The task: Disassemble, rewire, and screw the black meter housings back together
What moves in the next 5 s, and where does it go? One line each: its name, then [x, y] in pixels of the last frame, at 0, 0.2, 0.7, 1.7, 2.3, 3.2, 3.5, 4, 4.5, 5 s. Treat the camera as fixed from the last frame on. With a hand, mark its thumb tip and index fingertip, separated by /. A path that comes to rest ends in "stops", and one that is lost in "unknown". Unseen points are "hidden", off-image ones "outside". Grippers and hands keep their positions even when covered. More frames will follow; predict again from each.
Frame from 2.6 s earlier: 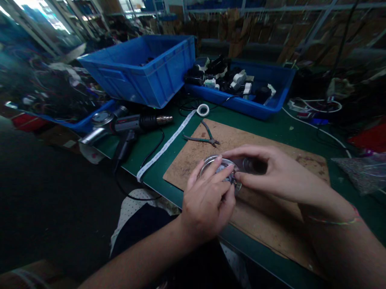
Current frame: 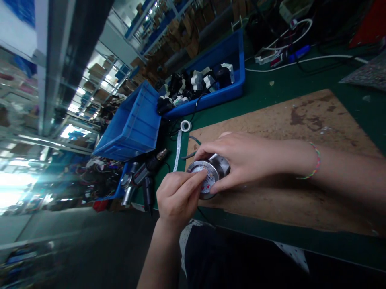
left hand: [198, 181]/[207, 174] [199, 181]/[209, 174] [199, 179]/[208, 174] [200, 178]/[209, 176] [201, 180]/[207, 174] [202, 177]/[209, 177] [204, 178]/[204, 175] [207, 178]/[208, 176] [209, 181]/[211, 180] [204, 188]/[207, 188]
right hand: [212, 193]/[198, 164] [213, 192]/[198, 165] [213, 191]/[198, 164] [214, 191]/[199, 164] [211, 193]/[197, 165] [212, 193]/[197, 164] [212, 193]/[197, 165] [208, 181]/[198, 171] stops

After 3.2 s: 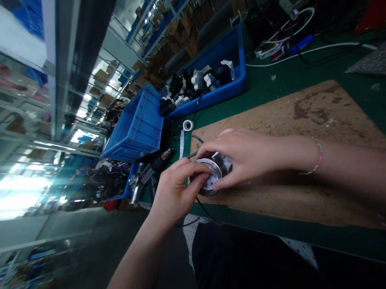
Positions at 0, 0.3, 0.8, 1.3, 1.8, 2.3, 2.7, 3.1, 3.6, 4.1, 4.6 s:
thin black cable: [206, 212] [205, 212] [201, 216] hidden hidden hidden hidden hidden [199, 228] [203, 217] [202, 218]
left hand: [205, 174]/[212, 174] [207, 175]/[207, 172] [210, 175]/[211, 173] [212, 178]/[214, 176] [207, 185]/[211, 185] [207, 182]/[210, 184] [207, 180]/[209, 183] [205, 178]/[208, 180] [201, 177]/[209, 171] [201, 176]/[213, 171] [201, 176]/[208, 166]
right hand: [215, 189]/[200, 161] [215, 189]/[200, 162] [211, 178]/[201, 168] [210, 179]/[203, 169] [209, 179]/[202, 168] [203, 175]/[201, 169] [205, 168]/[197, 168] [204, 175]/[195, 167] [208, 180]/[195, 164] [218, 179]/[198, 165] [216, 180]/[198, 167]

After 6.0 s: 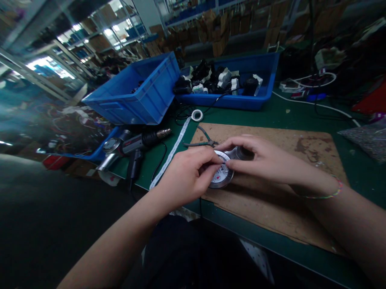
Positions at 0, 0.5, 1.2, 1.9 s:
chrome meter housing with white dial: [227, 165] [227, 164] [226, 165] [215, 161]
left hand: [219, 166]/[221, 169] [219, 166]/[221, 169] [221, 164]/[222, 167] [211, 176]/[193, 147]
right hand: [227, 165]/[216, 154] [223, 163]/[216, 156] [222, 162]/[215, 155] [239, 145]/[229, 131]

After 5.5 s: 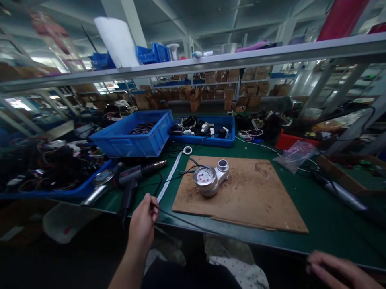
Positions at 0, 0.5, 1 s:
thin black cable: [158, 207] [167, 184] [167, 184]
left hand: [152, 193]/[157, 203] [220, 234]/[215, 214] [230, 247]/[230, 255]

